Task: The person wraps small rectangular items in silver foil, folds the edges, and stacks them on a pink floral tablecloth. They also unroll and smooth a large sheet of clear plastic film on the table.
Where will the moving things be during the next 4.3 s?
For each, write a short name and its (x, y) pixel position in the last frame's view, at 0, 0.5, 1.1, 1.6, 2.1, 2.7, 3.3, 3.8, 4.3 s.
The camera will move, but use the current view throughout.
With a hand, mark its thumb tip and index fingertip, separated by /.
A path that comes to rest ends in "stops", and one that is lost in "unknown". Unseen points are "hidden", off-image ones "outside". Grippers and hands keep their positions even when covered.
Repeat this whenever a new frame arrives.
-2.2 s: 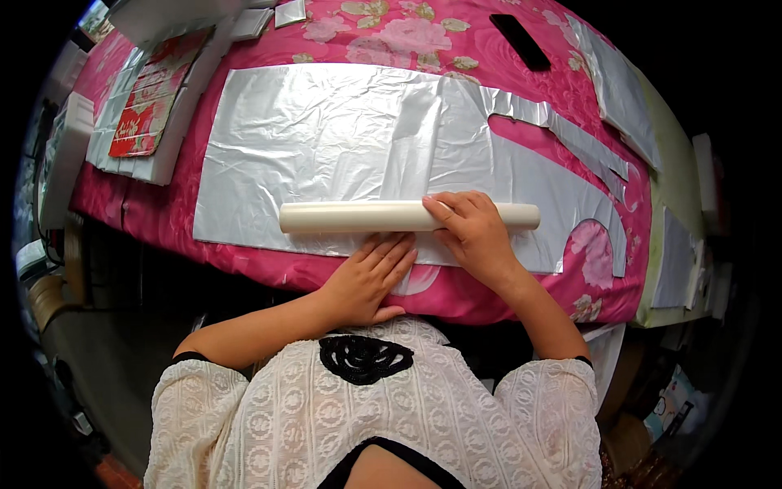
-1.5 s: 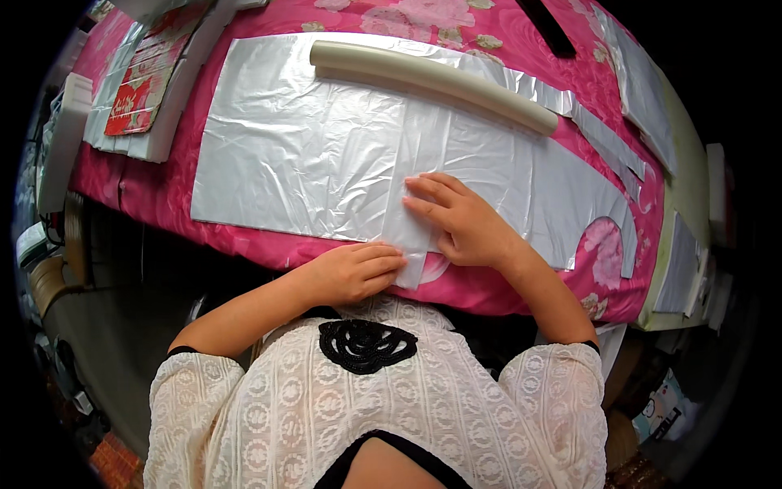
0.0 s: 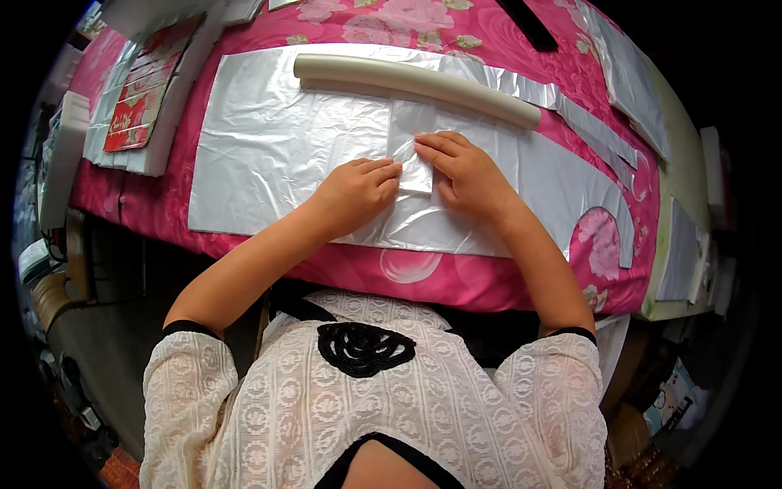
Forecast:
white cylindrical tube: (420, 81) (420, 81) (420, 81) (420, 81) (420, 81) (420, 81) (420, 81) (433, 119) (440, 193)
silvery plastic bag: (412, 153) (405, 203) (398, 175) (409, 178) (375, 171) (272, 245) outside stops
left hand: (391, 192)/(396, 181) (387, 257)/(401, 216) (383, 190)/(360, 137) (434, 226)/(404, 153) (343, 264)/(348, 253) (258, 273)/(252, 251) (255, 256)/(248, 224) (315, 226)/(325, 183) (461, 213)/(470, 156)
right hand: (441, 172)/(422, 148) (429, 222)/(418, 209) (415, 178)/(428, 196) (420, 189)/(432, 194) (352, 202)/(351, 155) (290, 220)/(288, 210) outside (475, 172)/(488, 145) (587, 202)/(594, 185)

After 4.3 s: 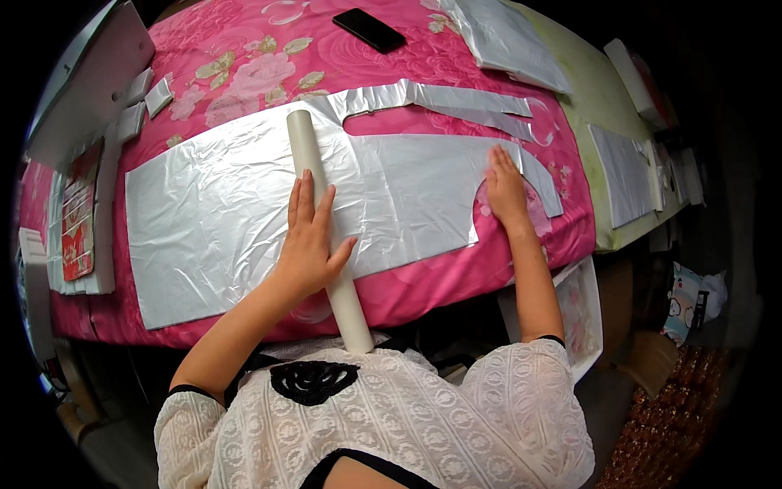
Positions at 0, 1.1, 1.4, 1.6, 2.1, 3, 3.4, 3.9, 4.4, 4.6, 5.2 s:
white cylindrical tube: (325, 229) (351, 223) (365, 222) (368, 222) (350, 217) (358, 217) (358, 217) (358, 217) (351, 219) (308, 233) (168, 270)
silvery plastic bag: (269, 208) (273, 206) (263, 206) (263, 206) (263, 206) (291, 190) (250, 202) (241, 201) (243, 205) (253, 216) (176, 236)
left hand: (349, 240)/(333, 187) (167, 252)/(170, 252) (186, 212)/(193, 188) (320, 223)/(319, 179) (339, 226)/(328, 183) (343, 230)/(332, 183) (346, 230)/(330, 183) (348, 226)/(337, 182) (329, 228)/(322, 174) (225, 216)/(228, 177) (182, 352)/(165, 332)
right hand: (489, 172)/(491, 152) (362, 319)/(389, 313) (379, 315)/(399, 313) (380, 316)/(401, 314) (333, 134)/(336, 154) (572, 51)/(555, 47) (240, 89)/(231, 51) (147, 318)/(126, 286) (360, 239)/(341, 203) (281, 279)/(258, 245) (170, 291)/(148, 270)

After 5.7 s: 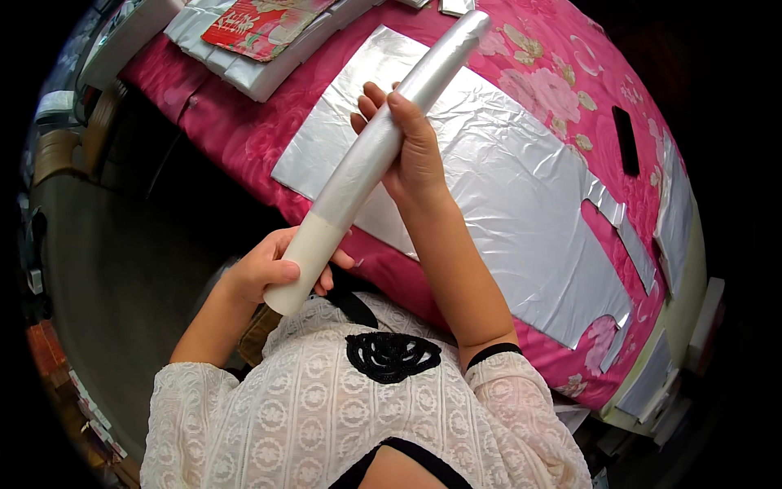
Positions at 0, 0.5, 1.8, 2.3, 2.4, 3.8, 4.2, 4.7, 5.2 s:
white cylindrical tube: (373, 153) (469, 191) (354, 278) (498, 225) (499, 220) (505, 196) (527, 144) stops
silvery plastic bag: (393, 122) (482, 159) (508, 200) (477, 189) (478, 187) (470, 212) (465, 216) (465, 231) (465, 232)
left hand: (303, 270)/(342, 240) (412, 265)/(421, 261) (299, 313)/(310, 316) (473, 229)/(500, 207) (463, 244)/(492, 218) (434, 323)/(463, 277) (410, 307)/(433, 292) (434, 299)/(469, 256) (442, 250)/(476, 234)
right hand: (388, 98)/(404, 84) (470, 165)/(471, 150) (587, 175)/(583, 176) (544, 152)/(542, 154) (543, 152)/(541, 153) (518, 218)/(523, 187) (530, 186)/(529, 153) (482, 255)/(480, 235) (484, 254)/(481, 236)

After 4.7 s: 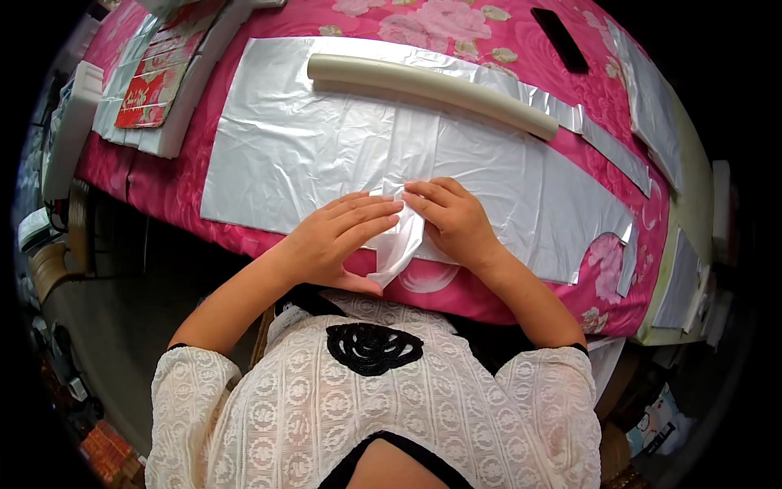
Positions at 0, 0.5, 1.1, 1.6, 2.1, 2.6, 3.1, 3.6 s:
silvery plastic bag: (406, 196) (410, 197) (418, 137) (416, 141) (417, 186) (416, 163) (433, 162) (419, 146)
left hand: (380, 280)/(394, 225) (380, 225)/(406, 197) (410, 208)/(410, 153) (400, 210)/(408, 171) (393, 245)/(409, 216) (394, 174)/(386, 142) (440, 214)/(422, 138) (378, 226)/(372, 189)
right hand: (425, 216)/(411, 196) (427, 214)/(414, 197) (428, 165)/(434, 180) (426, 181)/(422, 142) (438, 206)/(420, 195) (432, 171)/(438, 187) (430, 170)/(439, 189) (388, 163)/(400, 123)

